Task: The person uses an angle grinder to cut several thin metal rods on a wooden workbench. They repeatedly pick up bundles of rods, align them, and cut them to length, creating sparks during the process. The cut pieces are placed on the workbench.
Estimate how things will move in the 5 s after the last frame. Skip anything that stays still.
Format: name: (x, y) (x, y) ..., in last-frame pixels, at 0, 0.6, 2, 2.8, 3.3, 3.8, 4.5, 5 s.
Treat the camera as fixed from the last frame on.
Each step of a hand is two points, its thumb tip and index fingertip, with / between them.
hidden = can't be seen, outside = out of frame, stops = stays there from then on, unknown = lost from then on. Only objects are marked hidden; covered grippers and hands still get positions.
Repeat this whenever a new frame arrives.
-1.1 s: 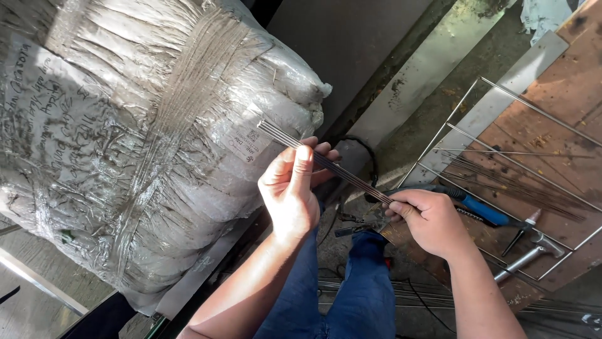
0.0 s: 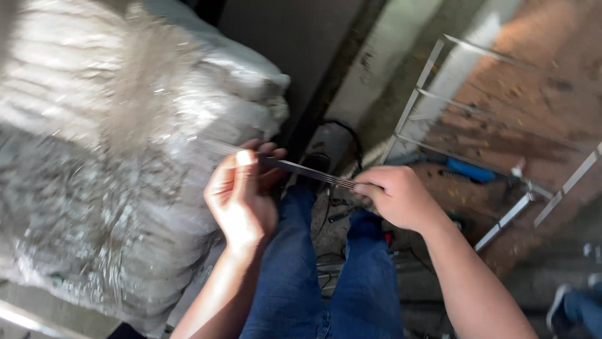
bundle of thin metal rods: (280, 165) (307, 180) (310, 204) (293, 186) (291, 184) (288, 184) (291, 181) (291, 179)
blue angle grinder: hidden (528, 248) (457, 251) (425, 298) (424, 275) (421, 263) (420, 261) (412, 263)
left hand: (248, 152)/(255, 143) (349, 212)/(345, 210) (314, 194)/(294, 212) (305, 183)/(282, 195) (310, 183)/(287, 195) (312, 182)/(288, 197) (317, 181)/(292, 196) (318, 179)/(294, 194)
right hand: (358, 183)/(352, 189) (359, 193)/(359, 207) (444, 248)/(458, 243) (419, 303)/(415, 284) (445, 259)/(409, 262) (438, 241)/(405, 250) (434, 241)/(403, 253) (427, 245)/(398, 255)

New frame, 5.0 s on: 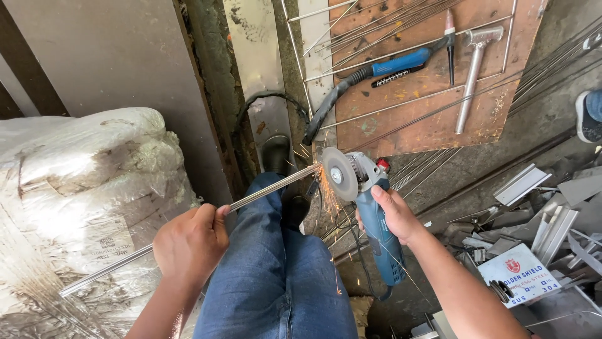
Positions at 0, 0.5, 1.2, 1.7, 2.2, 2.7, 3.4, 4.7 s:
right hand: (374, 188)/(358, 210) (375, 188)/(357, 207) (372, 198)/(359, 214) (371, 199)/(358, 217) (366, 193)/(361, 211) (365, 195)/(361, 214) (366, 195)/(360, 214) (360, 195)/(356, 214)

